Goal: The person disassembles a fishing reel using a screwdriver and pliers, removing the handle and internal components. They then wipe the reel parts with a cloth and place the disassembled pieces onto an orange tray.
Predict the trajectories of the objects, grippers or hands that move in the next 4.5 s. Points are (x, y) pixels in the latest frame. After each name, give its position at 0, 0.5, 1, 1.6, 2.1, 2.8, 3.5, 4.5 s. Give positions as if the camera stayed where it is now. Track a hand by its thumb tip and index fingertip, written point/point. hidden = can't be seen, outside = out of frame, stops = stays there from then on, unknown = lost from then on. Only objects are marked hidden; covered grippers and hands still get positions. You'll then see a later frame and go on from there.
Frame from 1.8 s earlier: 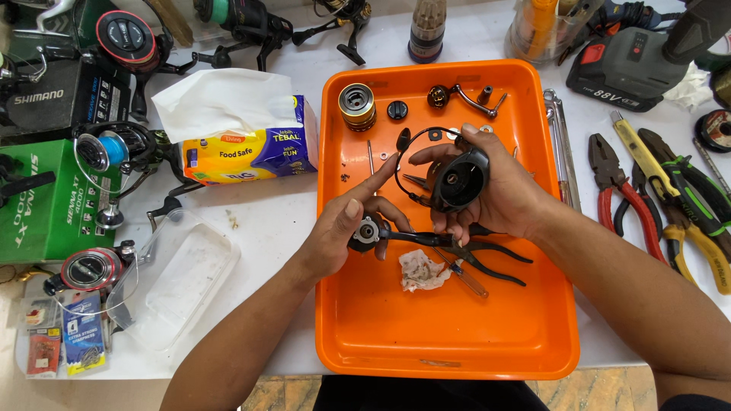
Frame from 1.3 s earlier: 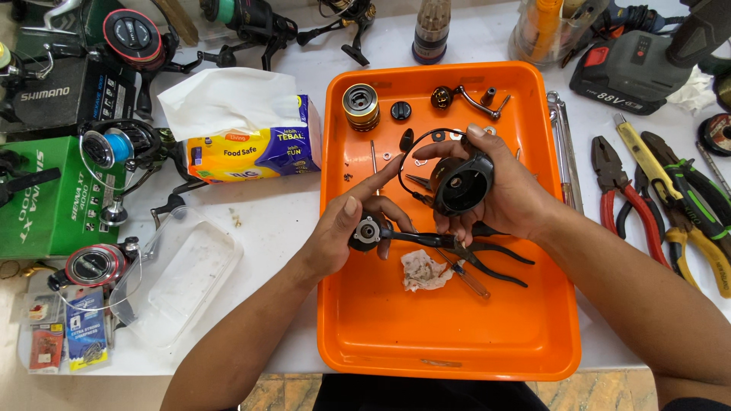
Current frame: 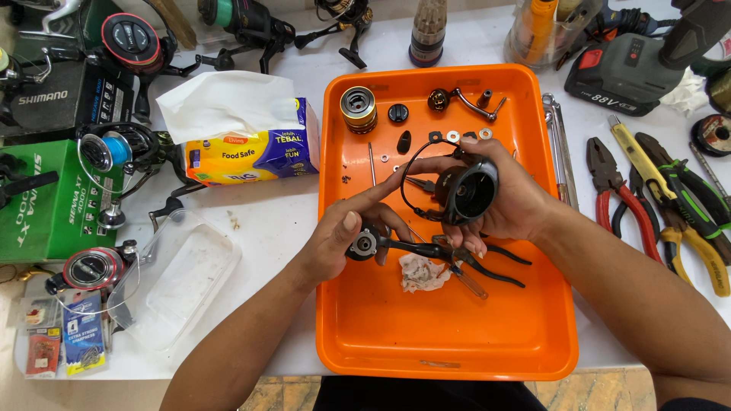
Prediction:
black reel rotor with bail wire: (466, 191) (466, 192) (464, 173) (460, 181) (452, 195) (427, 241) (378, 191) (371, 192)
black reel body with foot: (369, 244) (370, 242) (380, 275) (398, 289) (388, 291) (387, 280) stops
crumpled white tissue: (423, 273) (423, 273) (423, 273) (423, 273) (423, 273) (423, 273) (423, 273) (418, 225)
left hand: (354, 218)/(405, 176) (348, 210)/(402, 173) (425, 259)/(403, 269) (439, 301)/(423, 275) (432, 275)/(409, 269) (411, 260)/(418, 206) (358, 207)/(371, 170) (358, 218)/(381, 157)
right hand: (478, 141)/(408, 169) (486, 148)/(412, 148) (488, 134)/(426, 132) (483, 139)/(420, 140) (467, 154)/(414, 151) (414, 194)/(390, 203) (434, 185)/(419, 130) (438, 231)/(433, 208)

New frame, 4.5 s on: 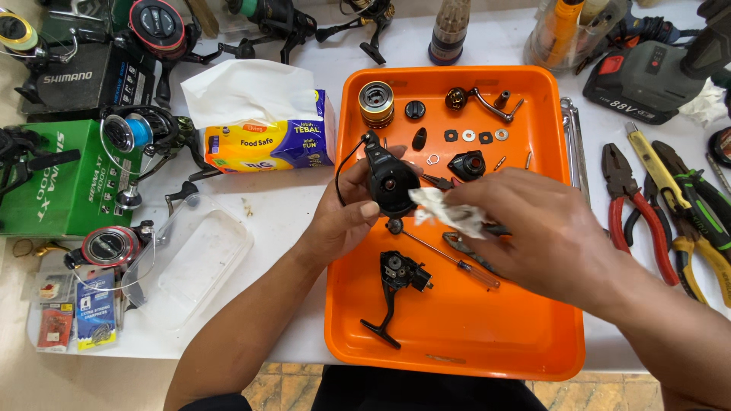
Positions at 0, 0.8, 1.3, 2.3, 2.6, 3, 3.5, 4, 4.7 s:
black reel rotor with bail wire: (391, 184) (397, 182) (397, 174) (408, 188) (403, 182) stops
crumpled white tissue: (445, 211) (407, 196) (402, 186) (426, 205) (420, 198) (421, 195) (415, 202) (432, 198) (429, 191)
left hand: (378, 208)/(402, 150) (392, 217)/(409, 161) (390, 203)/(406, 161) (394, 210)/(412, 182) (391, 204)/(410, 173) (397, 206)/(407, 167) (395, 208)/(410, 171) (400, 211)/(408, 171) (398, 205)/(403, 167)
right hand: (456, 225)/(452, 201) (409, 194)/(410, 191) (412, 196)/(401, 184) (452, 211)/(417, 209) (449, 206)/(434, 206) (435, 250)/(404, 219) (463, 221)/(433, 196) (454, 214)/(438, 211) (433, 199)/(437, 209)

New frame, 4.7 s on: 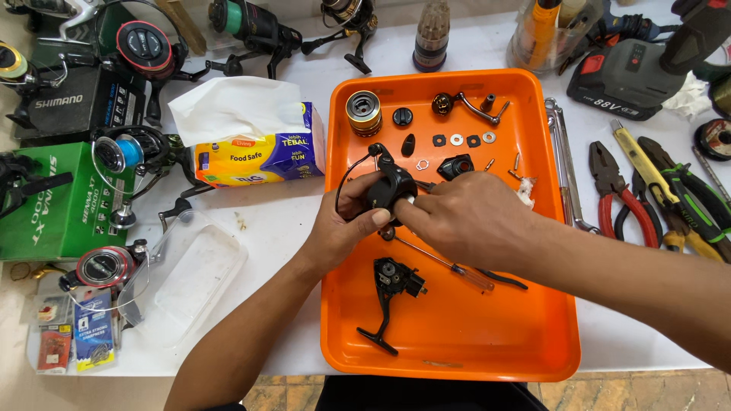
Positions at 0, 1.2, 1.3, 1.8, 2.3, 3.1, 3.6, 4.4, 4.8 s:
black reel rotor with bail wire: (392, 188) (369, 187) (368, 187) (371, 186) (376, 181) (382, 185) (382, 183) (382, 184) (378, 180)
left hand: (386, 213)/(390, 175) (391, 213)/(366, 160) (397, 214)/(369, 162) (390, 219)/(368, 162) (379, 207)/(376, 165) (387, 207)/(393, 180) (384, 211)/(385, 171) (385, 205)/(390, 168) (383, 205)/(382, 164)
right hand: (419, 205)/(424, 215) (402, 208)/(381, 189) (405, 207)/(378, 188) (402, 216)/(380, 190) (421, 207)/(383, 200) (429, 201)/(407, 195) (430, 210)/(397, 192) (418, 216)/(419, 203) (412, 198)/(418, 158)

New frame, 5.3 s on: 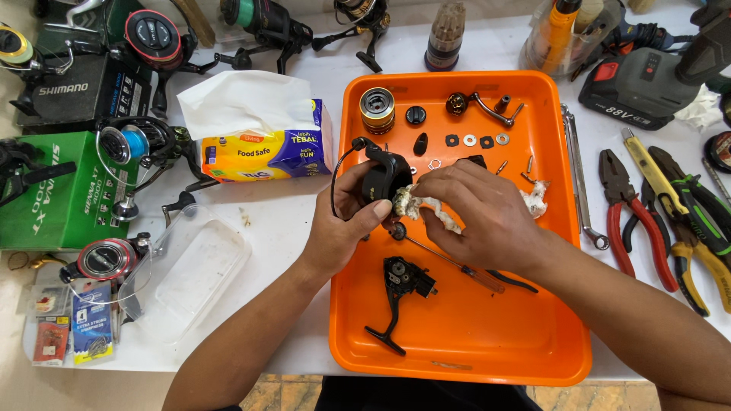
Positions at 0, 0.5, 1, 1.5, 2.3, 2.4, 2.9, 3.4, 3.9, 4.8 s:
black reel rotor with bail wire: (386, 178) (385, 181) (386, 182) (386, 180) (388, 190) (390, 187) (390, 190) (409, 220) (412, 223) (388, 182)
crumpled white tissue: (413, 203) (418, 193) (406, 187) (414, 183) (416, 190) (416, 191) (417, 192) (439, 246) (449, 251) (401, 185)
left hand: (389, 205)/(389, 165) (386, 205)/(388, 167) (388, 205)/(392, 167) (395, 206)/(392, 167) (407, 212)/(392, 172) (407, 214)/(394, 174) (408, 215)/(397, 175) (427, 240)/(415, 197) (423, 247)/(418, 202) (388, 207)/(392, 167)
right hand: (421, 203)/(411, 192) (430, 195)/(424, 182) (410, 189)/(406, 186) (413, 179)/(423, 182) (413, 181)/(437, 197) (414, 179)/(437, 195) (411, 185)/(429, 190) (406, 217)/(417, 236) (404, 230)/(439, 250) (404, 189)/(429, 191)

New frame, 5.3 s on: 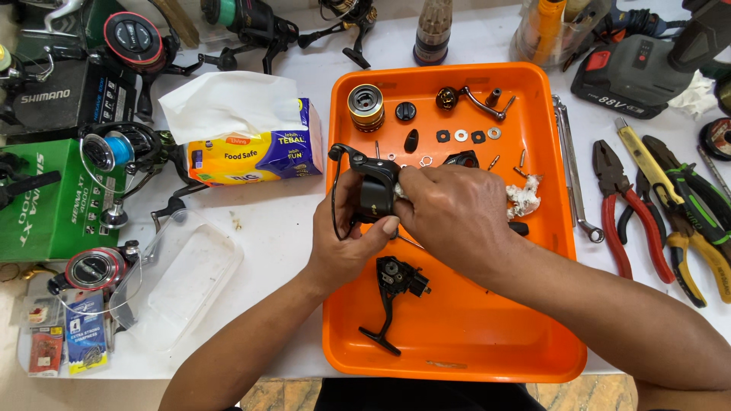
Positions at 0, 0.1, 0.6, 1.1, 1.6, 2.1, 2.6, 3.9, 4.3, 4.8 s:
black reel rotor with bail wire: (375, 188) (375, 187) (379, 185) (375, 185) (371, 184) (383, 202) (396, 202) stops
crumpled white tissue: (400, 191) (399, 188) (400, 188) (402, 187) (431, 175) (437, 209) (424, 225) hidden (437, 199) (421, 204)
left hand: (393, 221)/(380, 174) (393, 218)/(380, 174) (388, 206)/(392, 173) (394, 215)/(377, 168) (354, 186)/(379, 172) (364, 213)/(394, 187) (383, 223)/(403, 187) (398, 216)/(410, 187) (397, 211)/(411, 187) (398, 210)/(406, 186)
right hand: (398, 192)/(422, 196) (398, 191)/(421, 195) (407, 178)/(414, 191) (402, 184)/(414, 186) (444, 179)/(440, 161) (442, 207)/(433, 190) (437, 238)/(421, 214) (419, 209)/(427, 214) (421, 199)/(428, 207) (434, 205)/(437, 210)

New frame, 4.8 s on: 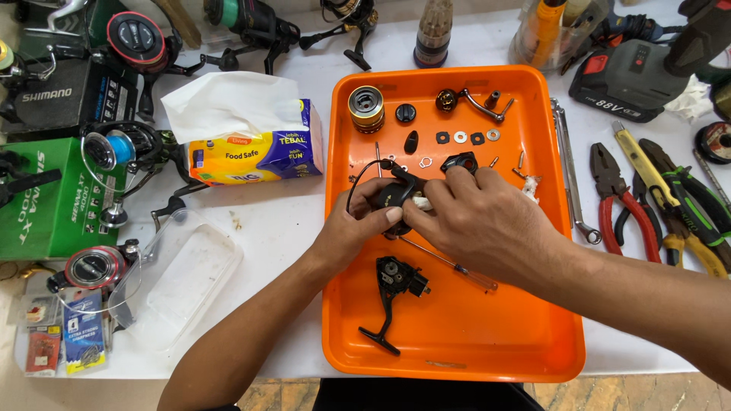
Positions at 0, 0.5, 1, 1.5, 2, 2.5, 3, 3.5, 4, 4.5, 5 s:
black reel rotor with bail wire: (399, 200) (402, 201) (399, 201) (397, 199) (395, 198) (398, 203) (393, 193) (393, 188) (377, 190) (383, 209) (382, 204)
crumpled white tissue: (421, 203) (424, 208) (430, 208) (435, 199) hidden hidden hidden (416, 216) (439, 182) (435, 175) (437, 192)
left hand: (398, 209)/(407, 185) (401, 216)/(412, 196) (398, 208)/(412, 188) (400, 207)/(410, 186) (399, 207)/(406, 185) (399, 205)/(411, 191) (394, 209)/(400, 177) (401, 217)/(397, 173) (363, 196)/(388, 170) (366, 219)/(402, 184) (358, 211)/(402, 188)
right hand: (434, 204)/(437, 209) (439, 209)/(441, 212) (438, 207)/(419, 203) (423, 209)/(414, 204) (420, 200)/(430, 211) (421, 207)/(436, 219) (416, 200)/(432, 213) (405, 210)/(404, 215) (442, 185)/(432, 182) (443, 180)/(438, 163) (445, 194)/(444, 172)

